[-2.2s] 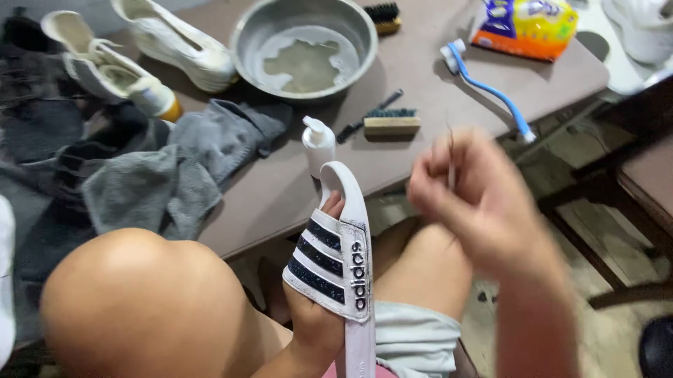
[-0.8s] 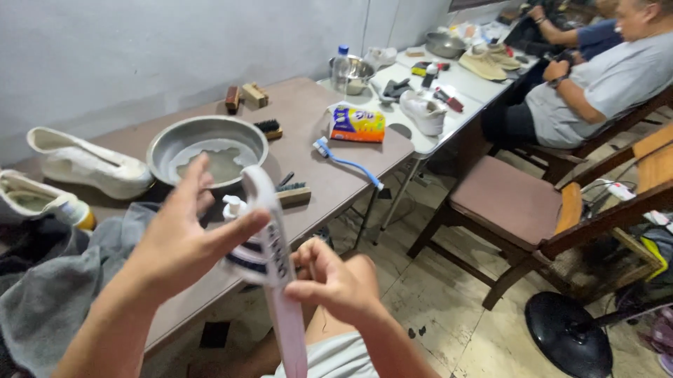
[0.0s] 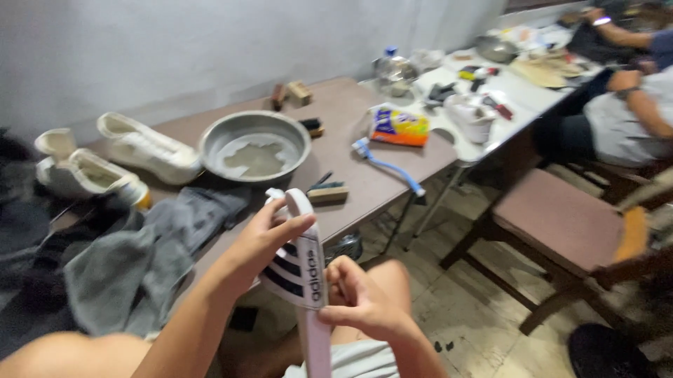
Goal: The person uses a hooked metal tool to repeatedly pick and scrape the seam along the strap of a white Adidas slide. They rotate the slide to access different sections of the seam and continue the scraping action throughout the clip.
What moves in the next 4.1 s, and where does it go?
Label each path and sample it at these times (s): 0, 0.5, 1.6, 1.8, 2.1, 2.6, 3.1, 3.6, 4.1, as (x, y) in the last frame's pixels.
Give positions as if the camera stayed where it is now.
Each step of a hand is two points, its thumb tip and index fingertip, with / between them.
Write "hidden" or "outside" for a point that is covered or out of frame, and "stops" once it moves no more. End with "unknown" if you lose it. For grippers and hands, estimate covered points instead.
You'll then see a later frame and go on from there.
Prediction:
white Adidas slide with dark stripes: (303, 281) (296, 294) (293, 333) (297, 334) (318, 343) (302, 343) (302, 350) (305, 346) (305, 354)
hooked metal pick tool: hidden (334, 289) (347, 279) (351, 276) (359, 280) (380, 289) (373, 287) (372, 281) (380, 292)
left hand: (312, 217)/(311, 211) (308, 218)/(303, 204) (314, 266)/(311, 241) (320, 249)/(318, 255) (338, 245)/(332, 253) (318, 248)/(311, 256) (313, 250)/(309, 257) (317, 252)/(311, 258) (329, 257)/(326, 259)
right hand: (320, 313)/(337, 284) (319, 332)/(333, 298) (341, 288)/(331, 289) (353, 273)/(347, 274) (374, 266)/(368, 264) (356, 299)/(353, 301) (347, 308)/(345, 316) (345, 293)/(345, 299) (356, 311)/(355, 309)

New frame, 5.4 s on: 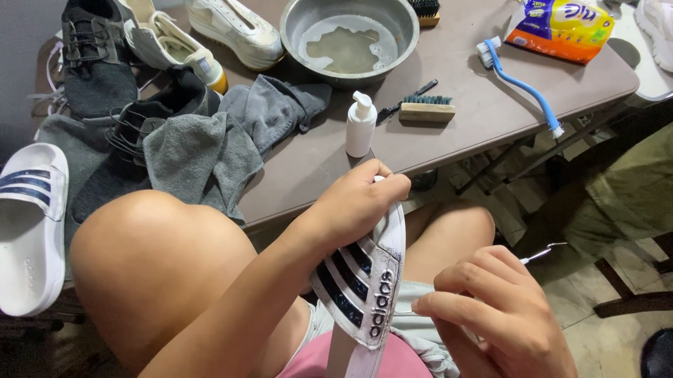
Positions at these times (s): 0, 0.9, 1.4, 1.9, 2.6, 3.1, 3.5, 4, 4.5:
white Adidas slide with dark stripes: (365, 294) (371, 291) (373, 291) (372, 291) (370, 291) (371, 292) (371, 293) (363, 295) (344, 284)
hooked metal pick tool: (480, 281) (494, 269) (509, 277) (480, 275) (478, 271) (481, 274) (471, 292) hidden hidden
left hand: (401, 186)/(389, 195) (399, 186)/(388, 201) (400, 184)/(392, 200) (399, 184)/(391, 200) (399, 184)/(390, 200) (400, 186)/(391, 201) (400, 187)/(390, 202) (389, 187)/(384, 199) (361, 310)/(327, 221)
right hand: (432, 316)/(418, 306) (436, 294)/(418, 297) (437, 306)/(416, 302) (432, 296)/(410, 288) (427, 307)/(412, 303) (423, 309)/(410, 306) (424, 304)/(410, 304) (393, 285)/(388, 246) (374, 287)/(352, 244)

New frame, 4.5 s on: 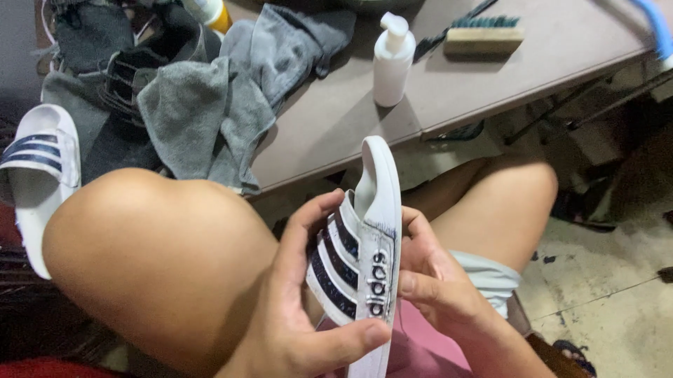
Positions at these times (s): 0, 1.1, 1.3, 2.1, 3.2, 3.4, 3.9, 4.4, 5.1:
white Adidas slide with dark stripes: (364, 275) (332, 248) (330, 248) (337, 246) (338, 240) (338, 240) (338, 241) (338, 240) (336, 235)
hooked metal pick tool: hidden (417, 254) (398, 268) (437, 250) (433, 235) (427, 237) (427, 239) (423, 233) (419, 230)
left hand: (381, 325)/(343, 196) (341, 268)/(331, 199) (341, 269)/(337, 202) (344, 255)/(336, 211) (346, 236)/(354, 221) (345, 236)/(351, 223) (347, 236)/(353, 225) (348, 232)/(349, 222) (344, 222)/(343, 214)
right hand: (401, 281)/(377, 217) (397, 288)/(396, 233) (370, 306)/(383, 244) (403, 259)/(401, 268) (403, 250)/(379, 250) (404, 247)/(380, 243) (397, 248)/(382, 244) (391, 244)/(379, 236) (392, 233)/(381, 223)

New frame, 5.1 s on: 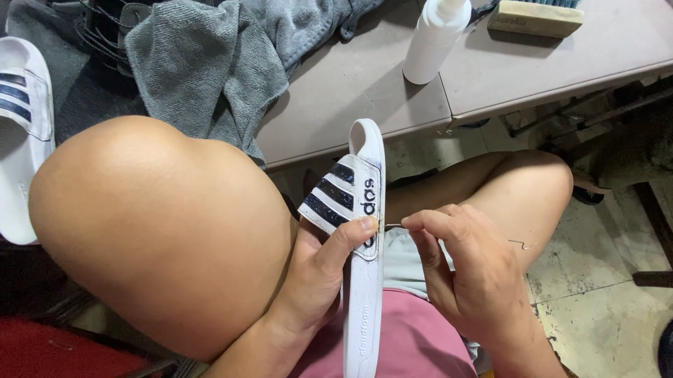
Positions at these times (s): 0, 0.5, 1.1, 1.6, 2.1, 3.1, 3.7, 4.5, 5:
hooked metal pick tool: (454, 234) (454, 234) (461, 233) (456, 230) (460, 229) (460, 230) (470, 234) (480, 237) (479, 249)
left hand: (369, 217)/(367, 206) (367, 217)/(368, 201) (372, 225)/(372, 206) (372, 227)/(372, 206) (372, 226)/(372, 203) (370, 226)/(375, 203) (374, 228)/(374, 210) (376, 225)/(375, 208) (378, 230)/(365, 205)
right hand: (421, 233)/(410, 221) (417, 234)/(406, 222) (423, 235)/(405, 226) (430, 237)/(406, 227) (426, 234)/(406, 228) (426, 238)/(406, 231) (432, 240)/(410, 228) (438, 235)/(412, 227) (446, 253)/(412, 234)

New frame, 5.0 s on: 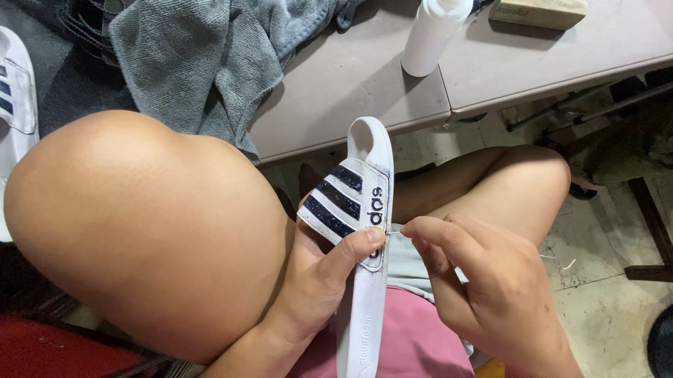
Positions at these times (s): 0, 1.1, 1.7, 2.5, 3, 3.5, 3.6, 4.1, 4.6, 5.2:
hooked metal pick tool: (478, 248) (448, 249) (446, 248) (448, 256) (451, 255) (450, 255) (447, 255) (447, 254) (449, 251) (462, 254)
left hand: (375, 228)/(362, 202) (377, 232)/(361, 205) (375, 230)/(365, 218) (374, 227)/(361, 221) (374, 230)/(367, 217) (375, 231)/(363, 213) (374, 230)/(362, 205) (376, 231)/(360, 225) (375, 230)/(362, 223) (379, 232)/(372, 207)
right hand: (445, 251)/(410, 232) (420, 249)/(406, 240) (425, 246)/(413, 233) (417, 253)/(403, 242) (420, 251)/(409, 240) (418, 251)/(406, 240) (417, 248)/(408, 238) (417, 250)/(405, 241) (419, 247)/(408, 236) (430, 244)/(412, 236)

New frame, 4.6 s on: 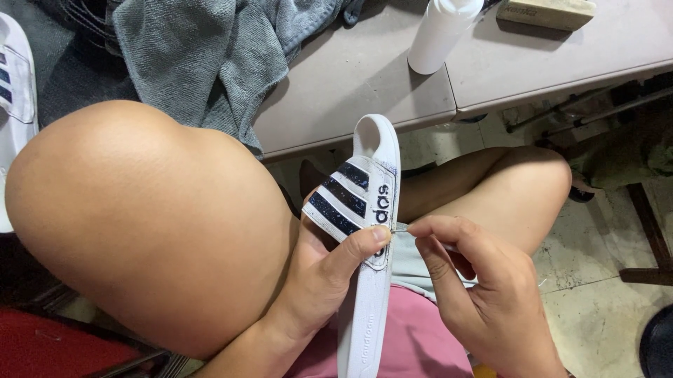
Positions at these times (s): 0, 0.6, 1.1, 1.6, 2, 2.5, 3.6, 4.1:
hooked metal pick tool: (456, 250) (469, 253) (462, 252) (470, 245) (456, 250) (471, 250) (457, 255) (458, 244)
left hand: (383, 228)/(370, 220) (387, 229)/(379, 204) (388, 232)/(369, 196) (389, 236)/(370, 195) (383, 232)/(373, 196) (382, 231)/(367, 200) (382, 231)/(372, 207) (387, 230)/(376, 214)
right hand: (426, 245)/(415, 234) (437, 243)/(419, 234) (442, 249)/(422, 242) (428, 243)/(417, 243) (427, 254)/(415, 258) (449, 254)/(422, 238) (428, 248)/(417, 233) (423, 243)/(412, 236)

